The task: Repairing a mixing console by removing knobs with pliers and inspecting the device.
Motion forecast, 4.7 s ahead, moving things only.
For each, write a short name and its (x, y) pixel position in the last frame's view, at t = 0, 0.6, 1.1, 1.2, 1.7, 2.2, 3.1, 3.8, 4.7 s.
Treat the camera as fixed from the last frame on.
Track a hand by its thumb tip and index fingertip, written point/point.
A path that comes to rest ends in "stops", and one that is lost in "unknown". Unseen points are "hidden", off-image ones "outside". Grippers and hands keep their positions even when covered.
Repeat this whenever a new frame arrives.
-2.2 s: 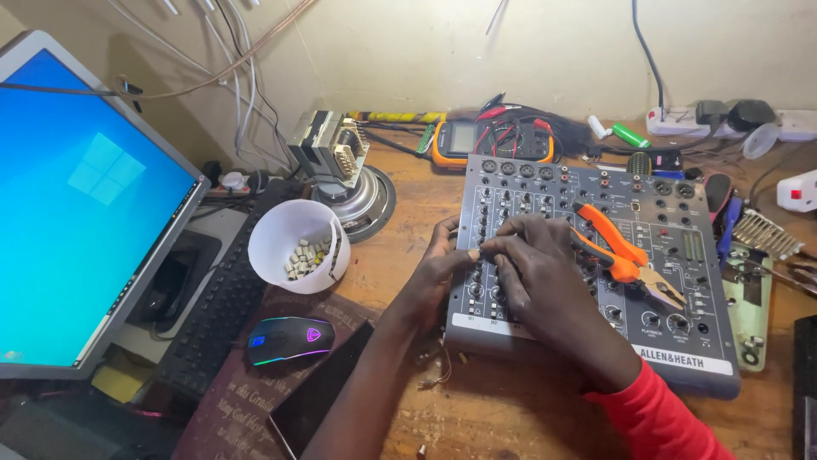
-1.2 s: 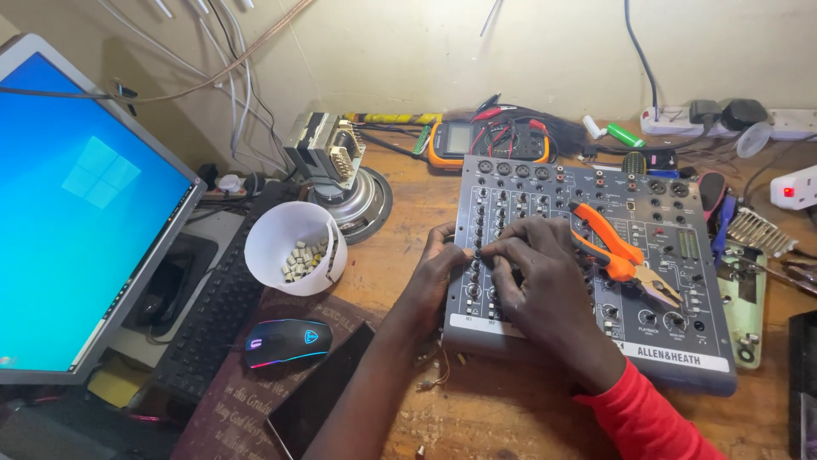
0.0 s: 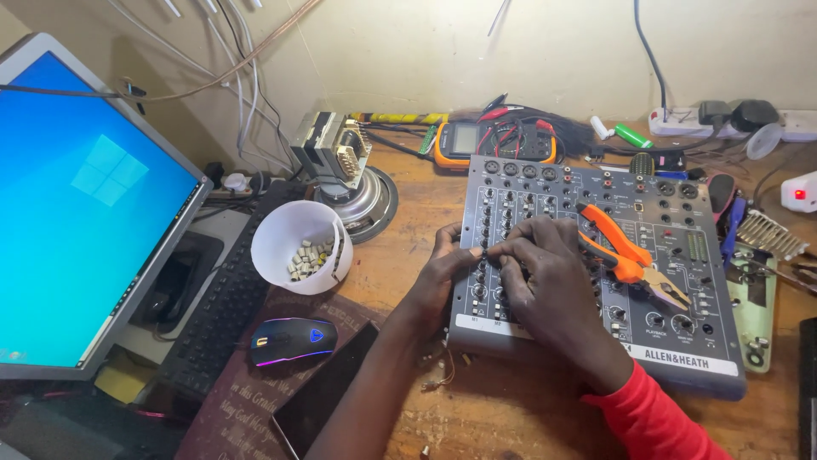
orange-handled pliers: (629, 263) (629, 263) (629, 263) (629, 263) (629, 263) (629, 263) (629, 263) (629, 263) (597, 226)
left hand: (482, 254)/(473, 231) (475, 252)/(471, 231) (484, 257)/(475, 230) (482, 256)/(476, 228) (483, 255)/(474, 228) (479, 257)/(470, 231) (483, 255)/(471, 235) (476, 255)/(476, 244) (464, 247)/(472, 243)
right hand: (508, 259)/(489, 257) (506, 258)/(492, 257) (507, 254)/(497, 255) (507, 256)/(495, 255) (505, 258)/(491, 257) (501, 267)/(492, 264) (510, 261)/(491, 258) (500, 265)/(499, 266) (565, 252)/(589, 189)

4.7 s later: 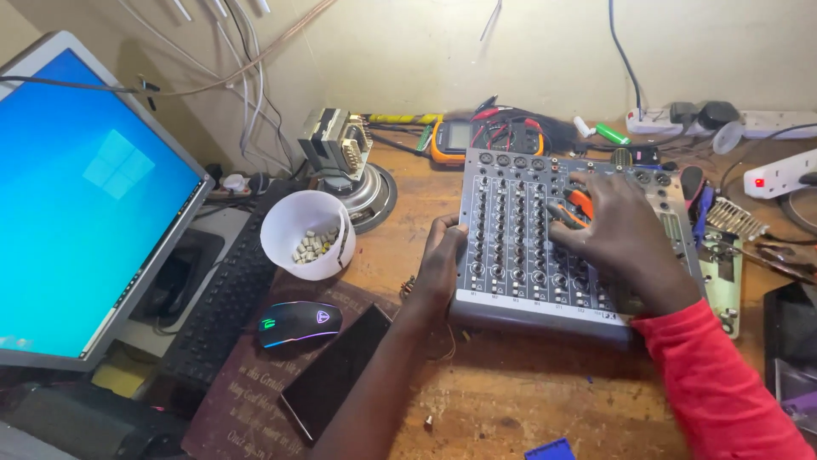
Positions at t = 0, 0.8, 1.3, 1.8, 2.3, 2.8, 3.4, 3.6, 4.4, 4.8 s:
orange-handled pliers: (581, 207) (495, 199) (477, 213) (480, 215) (497, 194) (491, 199) (488, 198) (489, 199) (504, 191) (492, 196)
left hand: (461, 227)/(468, 225) (463, 230)/(466, 225) (461, 229)/(466, 222) (465, 218)/(460, 198) (456, 206)/(460, 190) (458, 203)/(467, 193) (460, 188)/(473, 180) (454, 202)/(466, 194) (462, 230)/(466, 201) (461, 242)/(467, 202)
right hand: (553, 230)/(573, 175) (505, 159)/(494, 122) (493, 193)/(465, 151) (506, 197)/(455, 156) (527, 157)/(486, 118) (495, 186)/(459, 154) (489, 196)/(461, 150) (486, 179)/(473, 142) (530, 143)/(538, 98) (510, 169)/(496, 121)

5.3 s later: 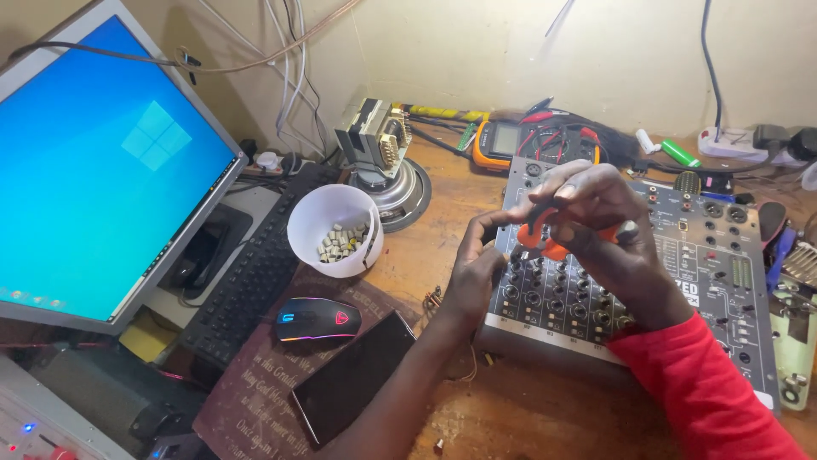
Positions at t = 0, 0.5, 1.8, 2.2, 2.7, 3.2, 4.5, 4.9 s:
orange-handled pliers: (544, 236) (555, 224) (682, 282) stops
left hand: (503, 260)/(519, 219) (497, 254)/(502, 215) (517, 259)/(509, 220) (515, 257)/(503, 221) (519, 254)/(505, 217) (519, 253)/(506, 223) (522, 263)/(508, 227) (517, 257)/(503, 223)
right hand: (557, 227)/(566, 208) (557, 181)/(584, 131) (532, 265)/(527, 257) stops

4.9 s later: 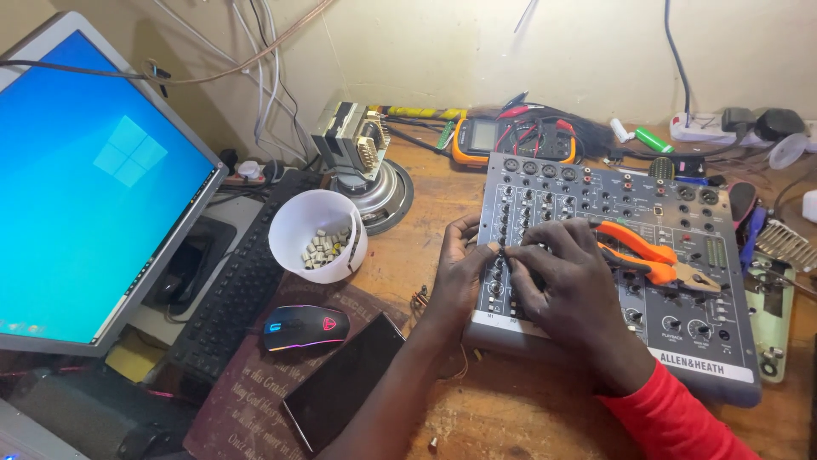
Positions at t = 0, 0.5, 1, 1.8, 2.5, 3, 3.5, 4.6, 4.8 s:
left hand: (498, 250)/(483, 218) (499, 252)/(484, 218) (496, 251)/(483, 219) (498, 249)/(487, 219) (497, 248)/(486, 219) (496, 248)/(482, 220) (500, 243)/(485, 224) (511, 252)/(503, 229) (505, 252)/(498, 228)

